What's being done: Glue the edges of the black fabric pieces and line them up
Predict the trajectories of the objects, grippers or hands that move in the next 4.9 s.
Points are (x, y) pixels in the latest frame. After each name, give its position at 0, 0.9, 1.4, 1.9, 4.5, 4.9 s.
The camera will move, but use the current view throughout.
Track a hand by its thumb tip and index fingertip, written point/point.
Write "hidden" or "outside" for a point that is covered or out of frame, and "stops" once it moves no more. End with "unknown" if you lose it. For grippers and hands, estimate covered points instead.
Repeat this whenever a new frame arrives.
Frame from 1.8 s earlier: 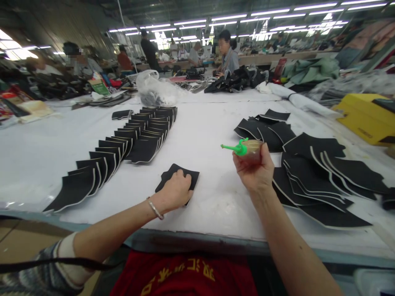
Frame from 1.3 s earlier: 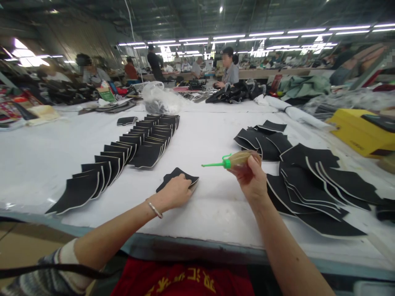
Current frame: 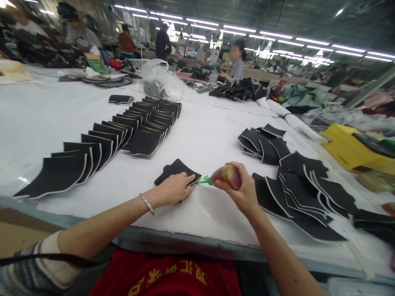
glue squeeze bottle with green nozzle: (225, 177) (224, 182) (220, 188) (224, 185) (348, 197) (311, 184)
black fabric piece: (178, 177) (178, 178) (178, 178) (178, 177) (141, 146) (141, 146)
black fabric piece: (264, 193) (264, 193) (264, 193) (264, 193) (255, 194) (189, 181)
left hand: (189, 185)/(196, 177) (188, 186)/(194, 177) (188, 186)/(194, 176) (188, 187)/(194, 177) (256, 186)/(255, 183) (185, 182)/(178, 178)
right hand: (217, 179)/(227, 165) (217, 186)/(225, 173) (215, 194)/(222, 178) (218, 191)/(226, 174) (369, 202)/(334, 177) (337, 187)/(298, 170)

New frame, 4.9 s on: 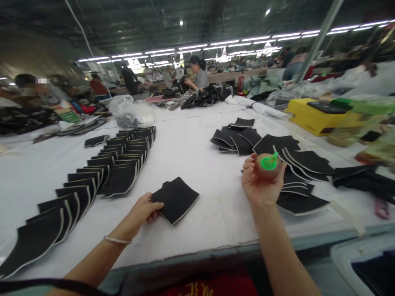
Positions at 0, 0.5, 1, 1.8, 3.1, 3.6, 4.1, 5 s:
glue squeeze bottle with green nozzle: (268, 165) (243, 168) (236, 169) (187, 181) (189, 181) (186, 196) (186, 194) (189, 195)
black fabric piece: (175, 199) (165, 202) (161, 199) (151, 200) (153, 201) (154, 201) stops
left hand: (165, 202)/(159, 200) (168, 216)/(170, 209) (167, 207)/(169, 206) (167, 200)/(167, 203) (162, 208)/(163, 212) (163, 208)/(163, 212) (163, 208)/(165, 210) (162, 209)/(162, 212)
right hand: (285, 161)/(255, 155) (256, 159)/(237, 160) (246, 162)/(236, 162) (180, 188)/(187, 168) (182, 188)/(189, 172) (180, 197)/(186, 180) (181, 202)/(187, 183) (186, 200)/(190, 181)

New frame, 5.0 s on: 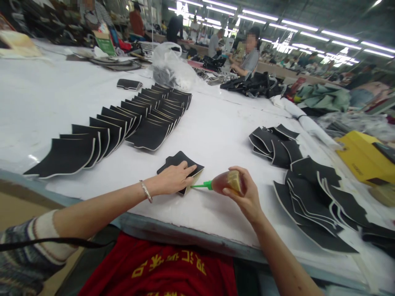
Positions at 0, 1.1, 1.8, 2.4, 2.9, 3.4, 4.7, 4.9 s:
glue squeeze bottle with green nozzle: (227, 183) hidden (372, 203) outside (347, 191) (307, 173) (285, 173) (278, 171)
black fabric piece: (180, 170) (153, 138) (141, 142) stops
black fabric piece: hidden hidden hidden (261, 148) (200, 180) (200, 180) (187, 173) (181, 165)
left hand: (186, 180)/(184, 183) (140, 148)/(135, 146) unknown

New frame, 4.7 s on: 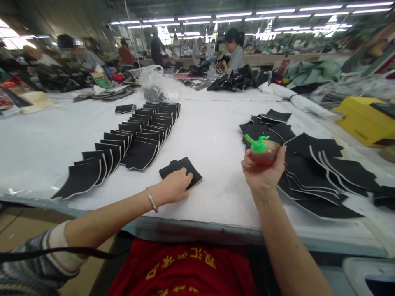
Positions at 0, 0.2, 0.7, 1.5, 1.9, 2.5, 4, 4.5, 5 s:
glue squeeze bottle with green nozzle: (264, 152) (255, 151) (220, 161) (209, 159) (211, 160) (209, 167) (215, 166) (217, 167) (207, 181)
black fabric piece: (181, 173) (175, 167) stops
left hand: (185, 189)/(188, 181) (182, 178)/(183, 175) (185, 170)/(192, 166) (186, 172)/(191, 168) (185, 173)/(190, 172) (184, 173)/(191, 168) (183, 172)/(189, 167) stops
right hand: (287, 144)/(257, 147) (270, 145)/(258, 142) (210, 166)/(222, 148) (199, 165)/(208, 148) (203, 165)/(211, 149) (202, 171)/(211, 156) (209, 170)/(219, 156) (210, 169)/(221, 155) (205, 181)/(215, 170)

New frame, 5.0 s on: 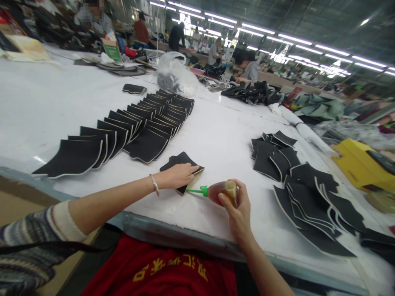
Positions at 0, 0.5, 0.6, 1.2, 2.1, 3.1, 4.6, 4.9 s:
glue squeeze bottle with green nozzle: (222, 193) (245, 195) (274, 192) (310, 184) (371, 209) (330, 190) (257, 184) (247, 179)
black fabric piece: (182, 170) (182, 171) (185, 172) (168, 160) (139, 152) stops
black fabric piece: hidden hidden hidden hidden hidden (200, 174) (194, 169) (193, 169)
left hand: (192, 174)/(199, 169) (193, 173)/(197, 167) (188, 169)/(189, 162) (156, 159)/(151, 157) unknown
right hand: (221, 193)/(230, 183) (256, 184)/(244, 182) (284, 183)/(261, 175) (326, 184)/(306, 170) (394, 218)/(359, 185) (361, 199)/(326, 179) (254, 184)/(265, 172) (235, 183)/(251, 166)

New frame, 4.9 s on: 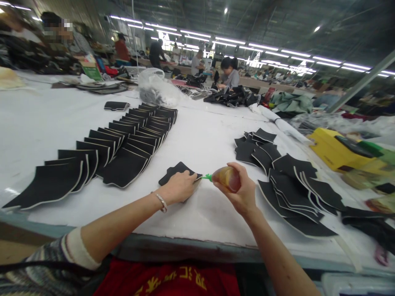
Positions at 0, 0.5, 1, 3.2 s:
right hand: (216, 183)/(228, 165) (218, 181)/(229, 165) (218, 181)/(227, 169) (222, 186)/(231, 172)

